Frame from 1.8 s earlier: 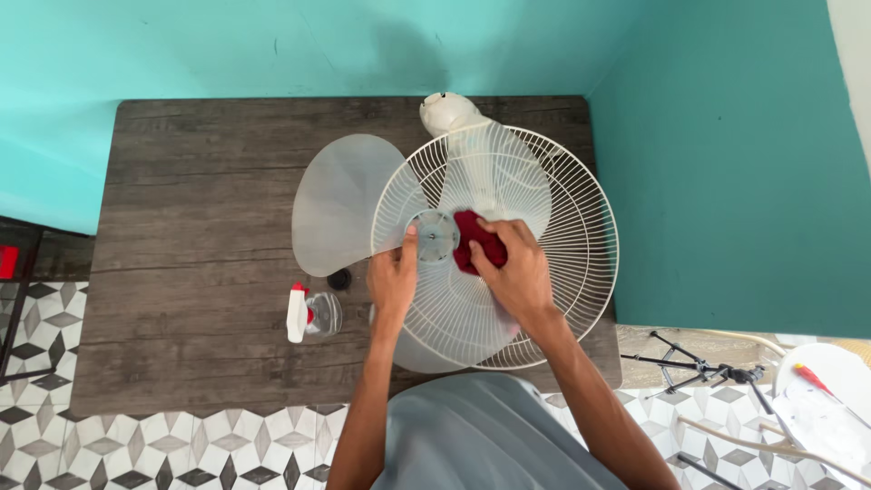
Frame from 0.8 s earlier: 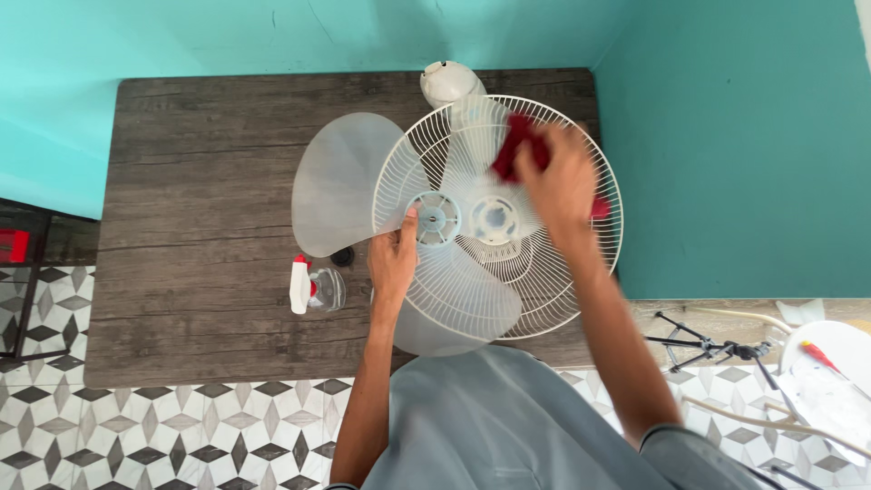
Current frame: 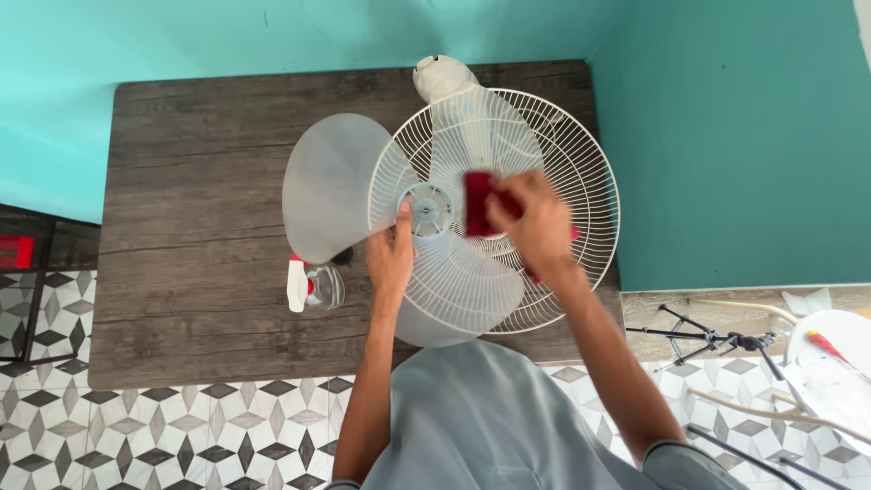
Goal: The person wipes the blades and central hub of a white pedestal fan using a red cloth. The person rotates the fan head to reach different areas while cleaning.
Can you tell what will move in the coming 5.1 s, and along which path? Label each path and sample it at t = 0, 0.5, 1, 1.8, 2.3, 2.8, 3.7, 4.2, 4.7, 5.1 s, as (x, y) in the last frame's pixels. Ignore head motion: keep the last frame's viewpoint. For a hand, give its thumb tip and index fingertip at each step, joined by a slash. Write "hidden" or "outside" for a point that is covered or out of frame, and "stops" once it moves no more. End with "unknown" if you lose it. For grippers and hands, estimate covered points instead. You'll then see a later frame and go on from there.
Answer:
translucent three-blade fan propeller: (426, 211) (423, 210) (419, 204) (445, 204) (454, 214) (464, 222) (474, 238) (467, 223) (466, 222) (455, 218)
red cloth: (490, 206) (492, 227) (521, 190) (498, 220) (510, 217) (526, 186) (517, 185) (505, 235) (527, 140) (506, 190)
left hand: (406, 204)/(413, 208) (403, 203)/(411, 217) (398, 202)/(412, 211) (423, 205)/(446, 245) (435, 208)/(440, 248) (444, 213)/(435, 232) (466, 234)/(449, 240) (452, 217)/(438, 232) (451, 221)/(440, 221) (437, 218)/(439, 232)
right hand: (494, 199)/(499, 183) (495, 228)/(502, 209) (523, 192)/(539, 184) (500, 221)/(520, 217) (511, 210)/(520, 196) (523, 180)/(540, 175) (518, 179)/(511, 157) (510, 226)/(503, 201) (511, 161)/(538, 122) (506, 201)/(502, 171)

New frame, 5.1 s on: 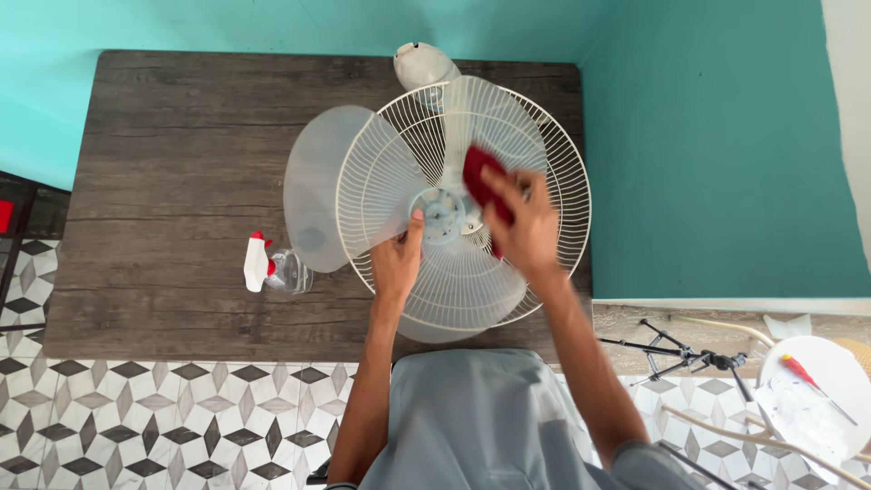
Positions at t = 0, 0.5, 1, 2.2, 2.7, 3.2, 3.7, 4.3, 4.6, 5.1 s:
translucent three-blade fan propeller: (438, 215) (437, 210) (435, 212) (417, 166) (416, 163) (423, 168) (433, 185) (425, 179) (420, 183) (405, 162)
red cloth: (490, 191) (486, 194) (529, 166) (524, 226) (509, 220) (507, 219) (495, 227) (483, 230) (484, 205) (458, 243)
left hand: (420, 213)/(422, 228) (419, 209)/(419, 216) (416, 210)/(417, 204) (402, 171)/(416, 172) (405, 179)/(430, 175) (415, 192)/(436, 185) (436, 203)/(446, 189) (421, 198)/(437, 187) (414, 200)/(434, 187) (394, 182)/(419, 178)
right hand: (490, 202)/(488, 171) (488, 200)/(488, 169) (527, 157)/(531, 126) (519, 211)/(532, 176) (514, 194)/(526, 169) (516, 191)/(523, 164) (492, 201)/(504, 170) (482, 205)/(495, 174) (480, 171)/(490, 138) (448, 232)/(457, 200)

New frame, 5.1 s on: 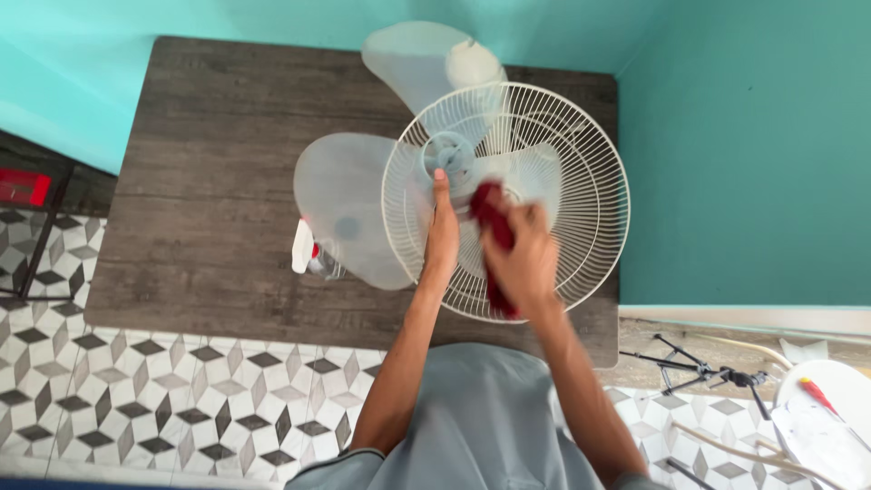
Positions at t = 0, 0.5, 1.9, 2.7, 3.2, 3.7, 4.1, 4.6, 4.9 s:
translucent three-blade fan propeller: (448, 158) (468, 175) (445, 162) (417, 147) (408, 143) (402, 144) (413, 152) (422, 150) (400, 132)
red cloth: (495, 242) (489, 282) (455, 227) (510, 236) (512, 244) (511, 261) (541, 215) (550, 208) (501, 255)
left hand: (436, 176)/(458, 175) (452, 191)/(481, 198) (428, 171)/(434, 175) (397, 151)/(424, 162) (388, 148)/(419, 155) (384, 154)/(415, 159) (395, 161)/(422, 172) (408, 160)/(436, 173) (389, 148)/(413, 144)
right hand: (486, 230)/(498, 199) (478, 277)/(487, 239) (455, 208)/(476, 174) (509, 213)/(526, 194) (521, 220)/(542, 200) (518, 216)/(530, 209) (546, 178)/(555, 177) (554, 169)/(564, 168) (510, 216)/(518, 211)

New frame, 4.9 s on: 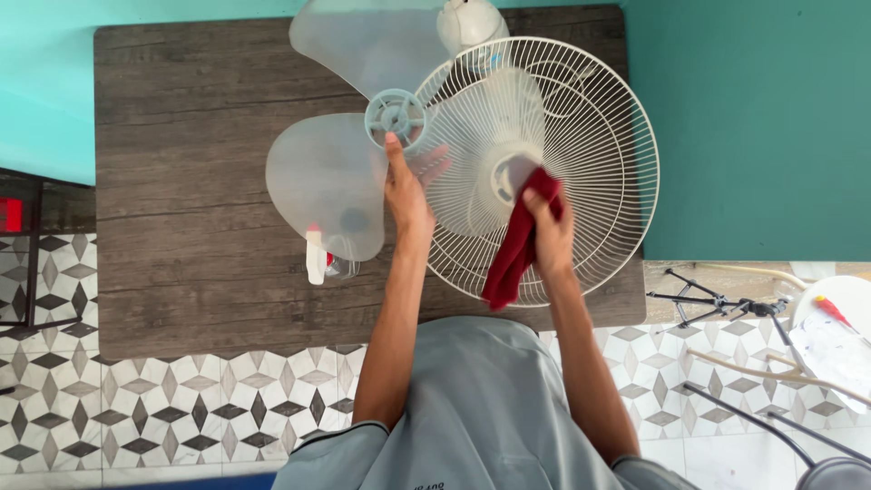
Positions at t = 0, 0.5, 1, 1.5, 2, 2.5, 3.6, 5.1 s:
translucent three-blade fan propeller: (396, 120) (402, 124) (423, 121) (456, 126) (427, 188) (460, 177) (436, 185) (486, 206)
red cloth: (523, 234) (544, 202) (537, 222) (578, 209) (574, 193) (507, 208) (528, 190) (543, 163)
left hand: (389, 141)/(410, 128) (394, 150)/(415, 134) (456, 158)/(454, 142) (405, 141)/(373, 118) (415, 187)/(424, 187) (444, 183)/(466, 195) (422, 194)/(445, 204) (475, 202)/(460, 182)
right hand: (529, 194)/(533, 183) (548, 164)/(553, 160) (558, 177)/(561, 170) (601, 157)/(587, 150) (573, 151)/(581, 144) (523, 174)/(520, 163) (545, 153)/(550, 149) (523, 177)/(532, 142)

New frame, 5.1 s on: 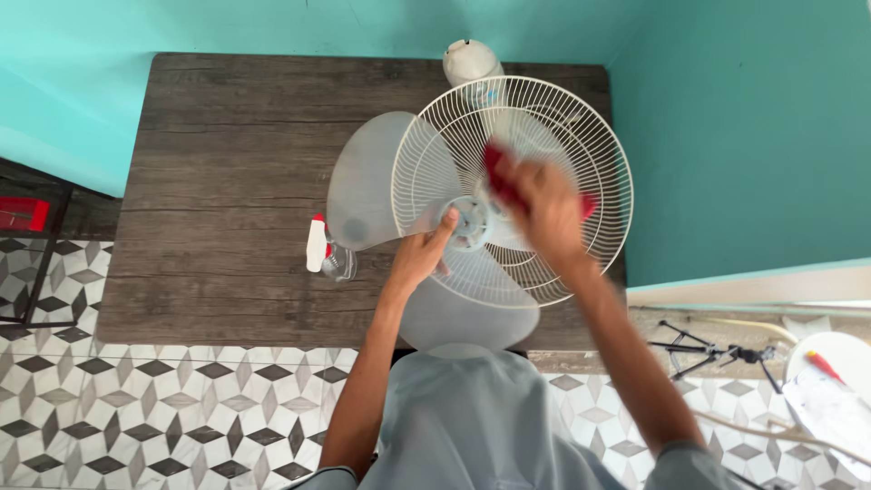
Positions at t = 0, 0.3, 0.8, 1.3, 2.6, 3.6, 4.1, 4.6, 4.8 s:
translucent three-blade fan propeller: (465, 223) (475, 247) (481, 244) (478, 228) (491, 226) (479, 221) (476, 223) (480, 224) (469, 223)
red cloth: (513, 182) (538, 188) (544, 210) (528, 213) (559, 148) (521, 221) (547, 167) (560, 152) (551, 161)
left hand: (453, 214)/(446, 204) (467, 236)/(464, 226) (474, 237)/(471, 219) (471, 216)/(468, 201) (483, 212)/(483, 196) (470, 206)/(471, 192) (466, 207)/(470, 192) (468, 208)/(474, 192) (459, 204)/(464, 190)
right hand: (496, 194)/(503, 163) (531, 170)/(525, 143) (546, 184)/(546, 163) (532, 199)/(529, 165) (557, 115)/(571, 79) (521, 221)/(528, 180) (549, 148)/(560, 111) (567, 127)/(574, 88) (544, 142)/(557, 113)

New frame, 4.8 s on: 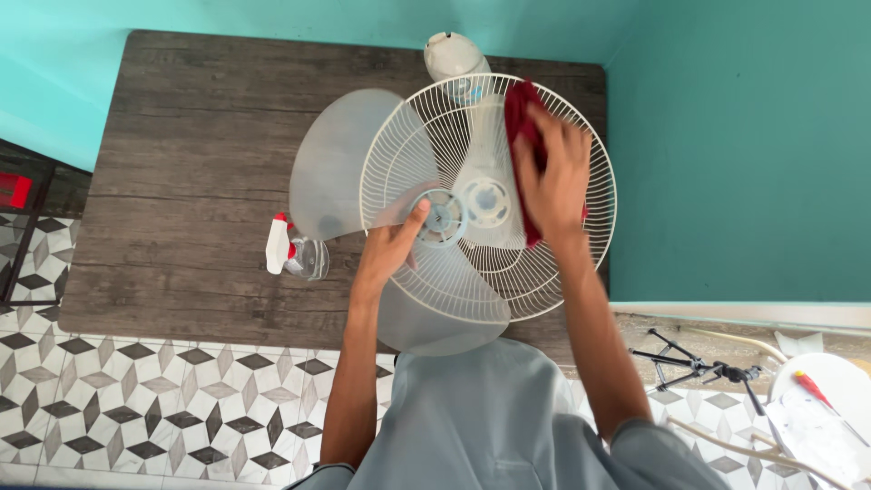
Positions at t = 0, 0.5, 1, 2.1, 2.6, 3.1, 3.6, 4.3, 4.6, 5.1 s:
translucent three-blade fan propeller: (438, 218) (444, 227) (416, 222) (433, 235) (396, 184) (420, 191) (420, 209) (450, 231) (431, 212) (462, 216)
red cloth: (525, 158) (527, 153) (539, 214) (552, 160) (500, 224) (569, 180) (559, 174) (544, 148) (480, 229) (493, 179)
left hand: (427, 199)/(436, 184) (430, 206)/(440, 193) (402, 204)/(411, 197) (421, 214)/(432, 212) (371, 174)/(386, 172) (401, 183)/(418, 181) (403, 191)/(415, 179) (439, 212)/(448, 203) (422, 194)/(430, 183) (455, 200)/(459, 189)
right hand: (519, 138)/(532, 107) (523, 140)/(524, 105) (537, 201)/(550, 171) (533, 129)/(540, 102) (505, 193)/(511, 176) (604, 155)/(624, 139) (569, 138)/(584, 124) (533, 116)/(557, 92) (478, 238)/(475, 206) (486, 184)/(485, 143)

